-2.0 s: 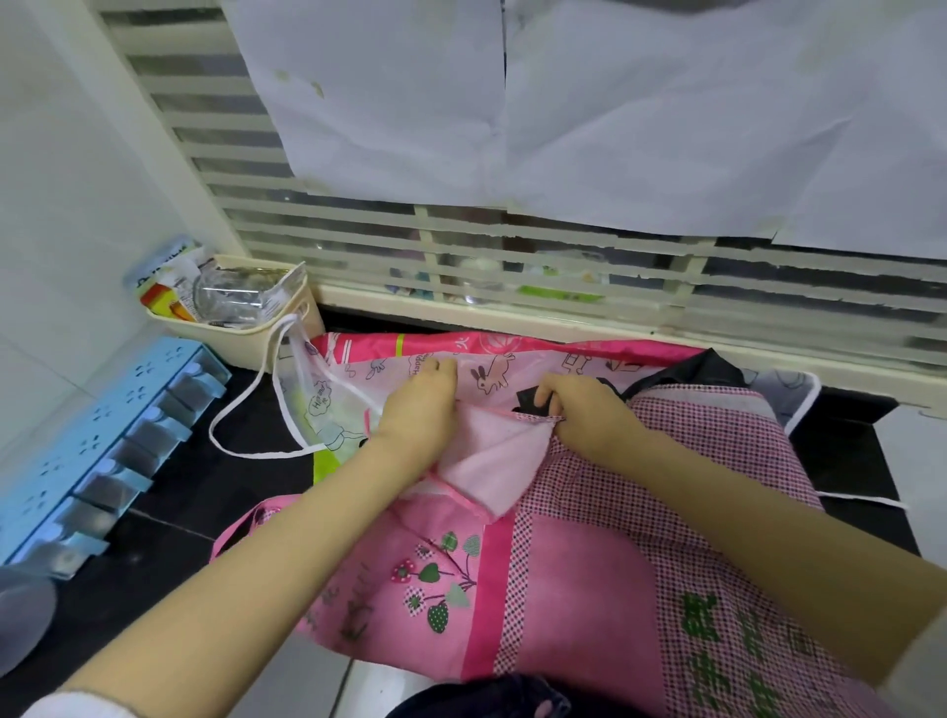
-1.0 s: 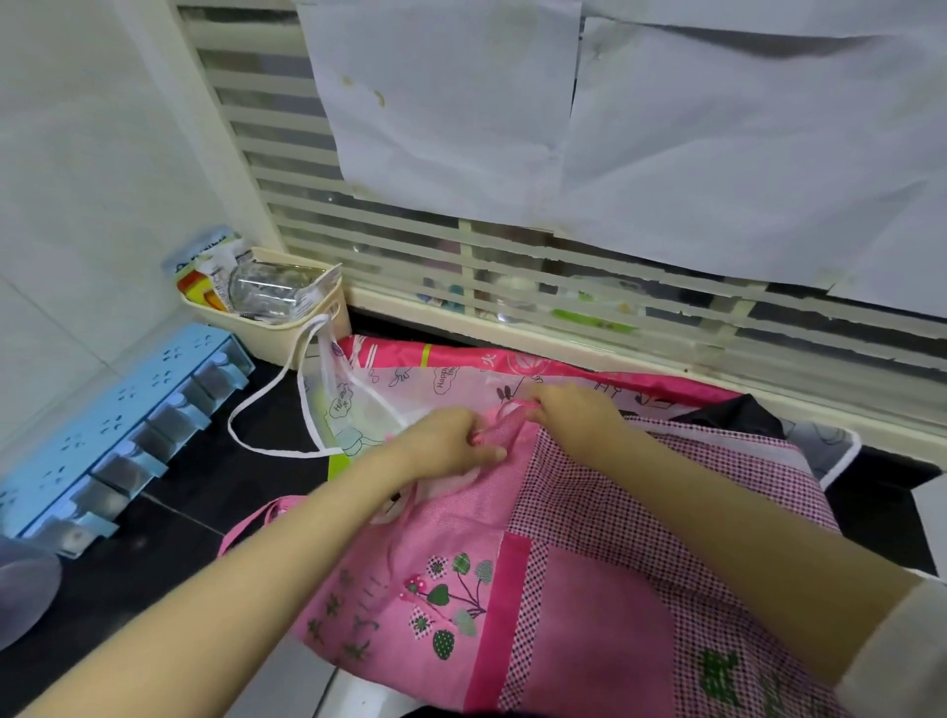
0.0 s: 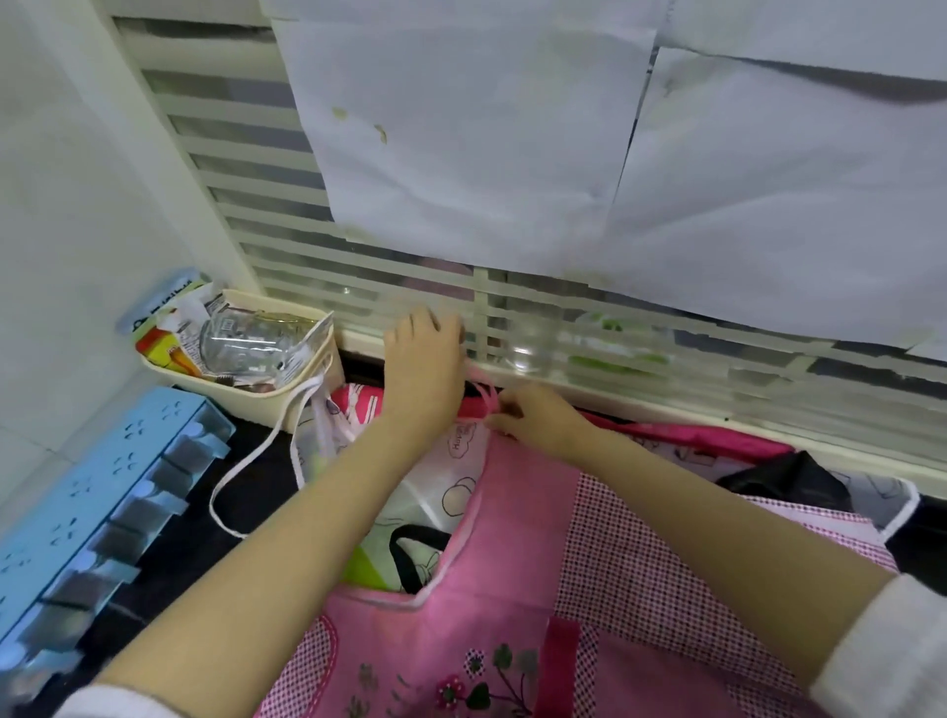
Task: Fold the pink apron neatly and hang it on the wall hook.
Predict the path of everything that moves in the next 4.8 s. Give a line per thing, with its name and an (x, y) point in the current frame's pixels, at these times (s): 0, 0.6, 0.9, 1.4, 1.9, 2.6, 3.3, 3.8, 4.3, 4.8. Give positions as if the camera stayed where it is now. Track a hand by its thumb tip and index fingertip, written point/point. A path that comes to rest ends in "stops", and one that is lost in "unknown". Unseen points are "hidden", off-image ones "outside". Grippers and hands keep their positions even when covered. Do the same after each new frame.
pink checkered apron: (607, 607) (596, 607) (616, 619) (659, 641) (690, 654) (696, 643) (748, 684) (648, 669) (649, 690) outside
left hand: (447, 344)/(446, 337) (465, 438)/(464, 441) (601, 467)/(612, 453) (751, 502)/(732, 474) (786, 520)/(766, 507) (751, 490)/(743, 490) (822, 546)/(834, 526) outside outside outside
right hand: (483, 419)/(492, 431) (596, 488)/(599, 438) (693, 505)/(701, 468) (832, 520)/(843, 494) (855, 542)/(879, 546) (834, 512)/(839, 517) (907, 550)/(891, 522) outside outside outside

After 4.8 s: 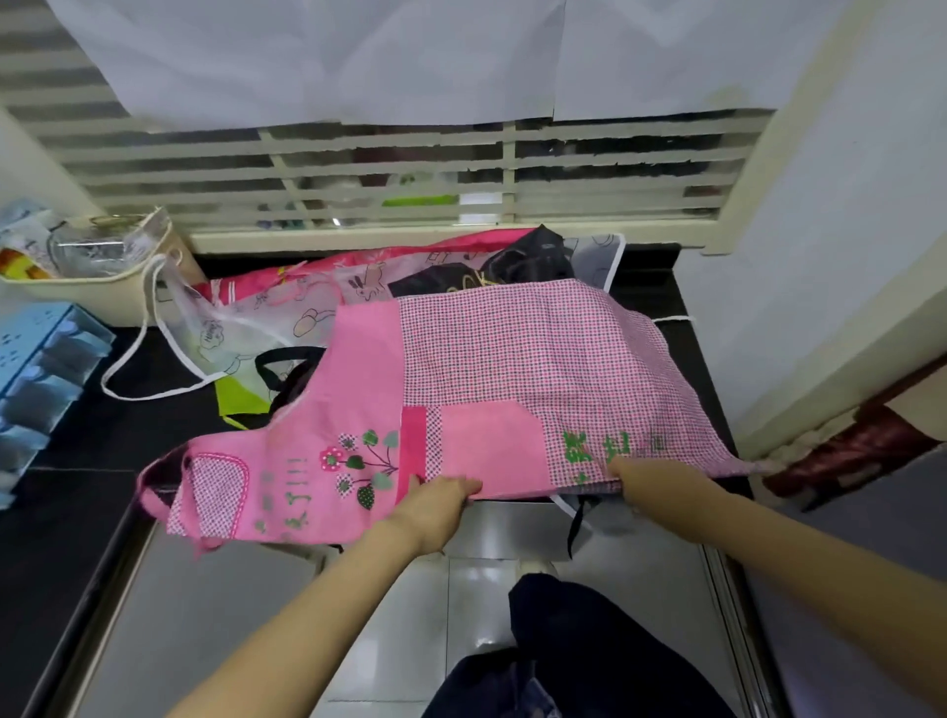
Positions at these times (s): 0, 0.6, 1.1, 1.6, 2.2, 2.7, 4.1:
pink checkered apron: (459, 407) (503, 386) (501, 381) (502, 377) (491, 377) (459, 387) (442, 371)
left hand: (445, 498)/(476, 485) (449, 351)/(442, 354) (459, 327)/(452, 326) (459, 324)/(450, 324) (451, 397)/(437, 367) (362, 424)/(368, 416) (216, 378)/(230, 374)
right hand: (629, 484)/(615, 481) (608, 321)/(620, 334) (563, 313)/(563, 315) (557, 307)/(567, 307) (509, 352)/(471, 325) (477, 368)/(468, 339) (366, 385)/(379, 356)

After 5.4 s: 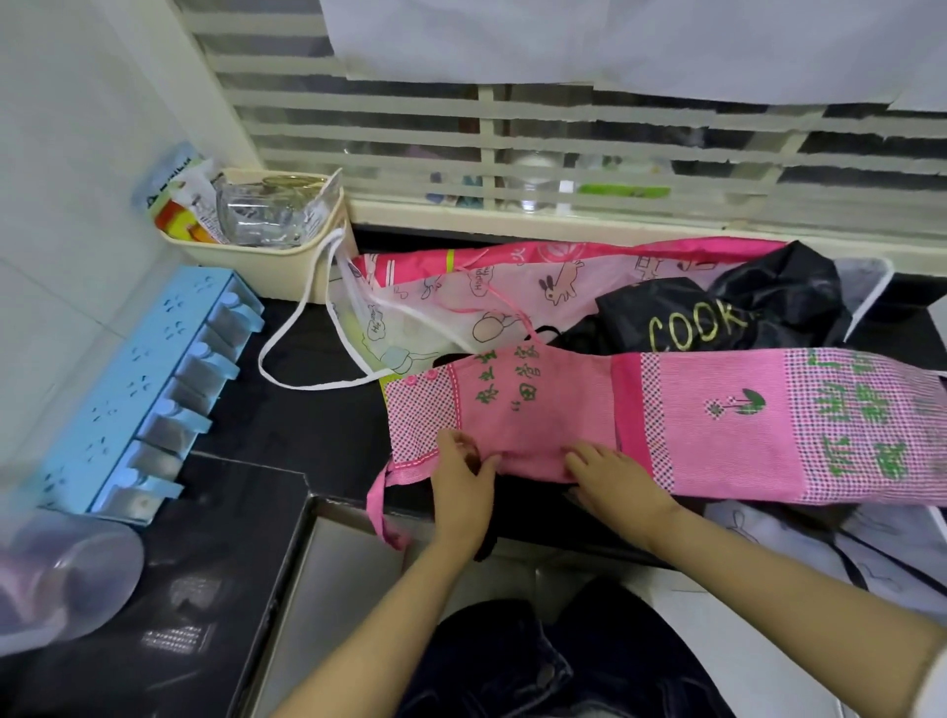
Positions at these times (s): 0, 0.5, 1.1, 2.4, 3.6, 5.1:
pink checkered apron: (673, 425) (664, 429) (657, 429) (694, 431) (689, 443) (738, 427)
left hand: (495, 459)/(471, 445) (459, 449)/(481, 429) (547, 465)/(555, 427) (812, 372)/(805, 389) (863, 499)/(843, 445) (798, 323)/(806, 344)
right hand: (603, 546)/(587, 500) (590, 473)/(575, 459) (740, 469)/(738, 416) (892, 382)/(908, 385) outside (840, 400)/(842, 364)

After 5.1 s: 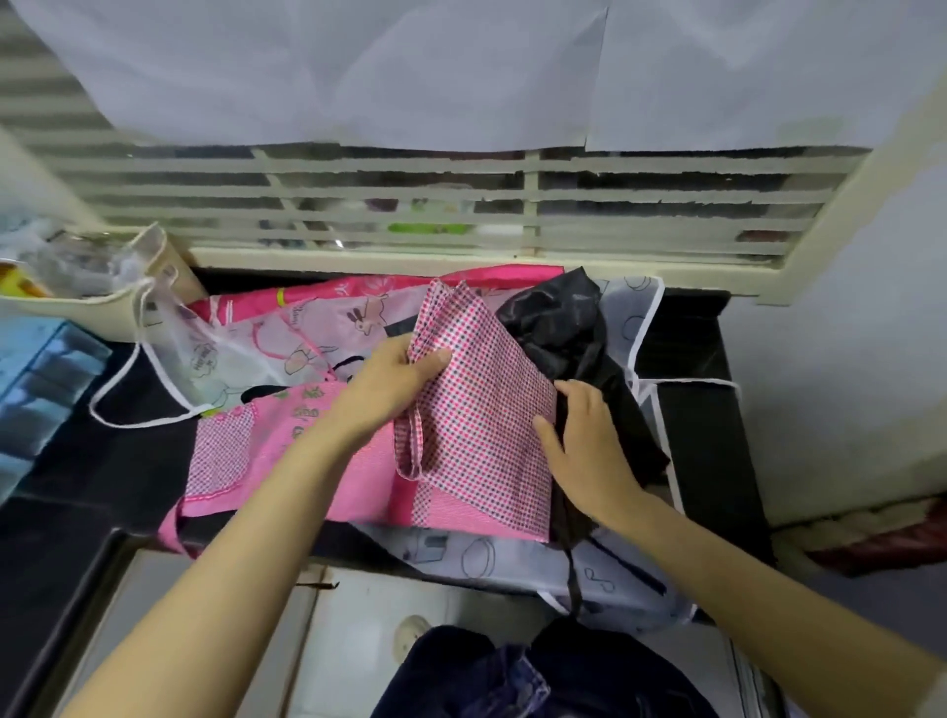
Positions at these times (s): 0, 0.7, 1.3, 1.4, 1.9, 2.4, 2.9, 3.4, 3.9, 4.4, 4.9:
pink checkered apron: (422, 444) (362, 468) (479, 444) (497, 448) (477, 451) (409, 490) (410, 501) (423, 501) (523, 476) (526, 447) (478, 487)
left hand: (448, 349)/(456, 368) (341, 428)/(336, 443) (477, 414)/(465, 431) (495, 418)/(481, 433) (489, 403)/(498, 399) (370, 473)/(383, 464) (365, 481)/(378, 474) (374, 476)/(375, 482) (500, 443)/(497, 431) (523, 361)/(541, 352) (395, 470)/(409, 468)
right hand: (535, 414)/(552, 380) (488, 442)/(506, 433) (649, 369)/(656, 355) (671, 376)/(678, 364) (519, 411)/(511, 374) (448, 426)/(445, 379) (454, 433)/(454, 406) (494, 434)/(474, 409) (644, 409)/(634, 397) (540, 409)/(554, 365) (512, 464)/(530, 413)

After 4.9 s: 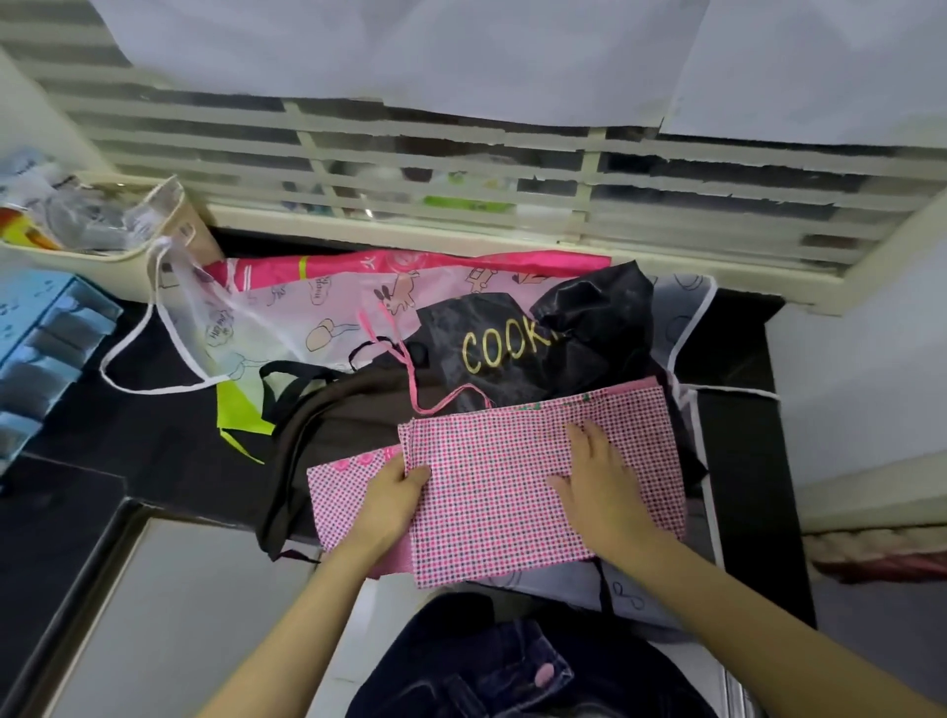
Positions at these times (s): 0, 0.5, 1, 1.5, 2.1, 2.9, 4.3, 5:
pink checkered apron: (511, 489) (496, 505) (475, 509) (470, 503) (432, 479) (417, 466) (484, 436) (484, 436)
left hand: (425, 464)/(438, 462) (386, 497)/(377, 510) (322, 523)/(310, 541) (331, 520)/(305, 525) (285, 371)/(305, 366) (407, 470)/(401, 430) (557, 503)/(539, 432) (530, 477)/(553, 413)
right hand: (549, 468)/(570, 415) (465, 480)/(435, 437) (427, 470)/(420, 443) (421, 443)/(419, 432) (426, 394)/(435, 402) (414, 410)/(405, 372) (591, 418)/(618, 363) (625, 449)/(629, 382)

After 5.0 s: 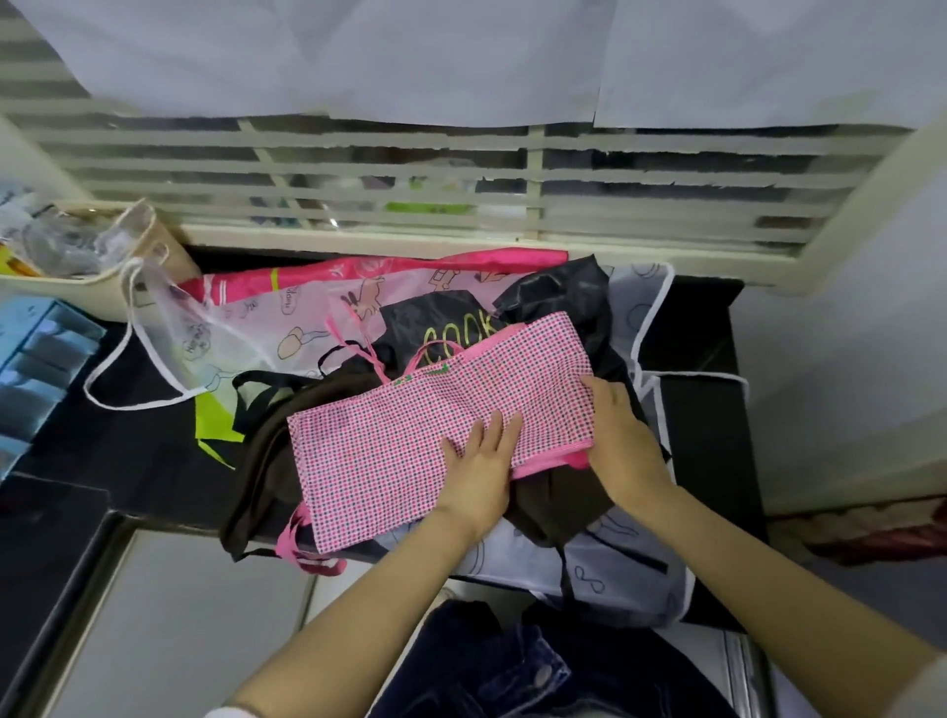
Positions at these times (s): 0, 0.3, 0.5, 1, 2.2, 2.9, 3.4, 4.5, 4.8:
pink checkered apron: (444, 432) (494, 460) (509, 466) (511, 471) (485, 477) (481, 474) (486, 470) (482, 474) (492, 477)
left hand: (492, 470)/(512, 406) (503, 505)/(555, 448) (561, 529)/(575, 485) (393, 481)/(381, 452) (469, 487)/(479, 444) (468, 489)/(480, 444) (449, 470)/(475, 445) (533, 499)/(528, 510) (533, 503)/(529, 516)
right hand: (581, 437)/(581, 371) (616, 460)/(626, 425) (659, 520)/(644, 460) (545, 463)/(515, 411) (523, 387)/(536, 375) (548, 293)/(552, 305) (490, 578)/(493, 573) (525, 390)/(520, 371) (507, 382)/(516, 381)

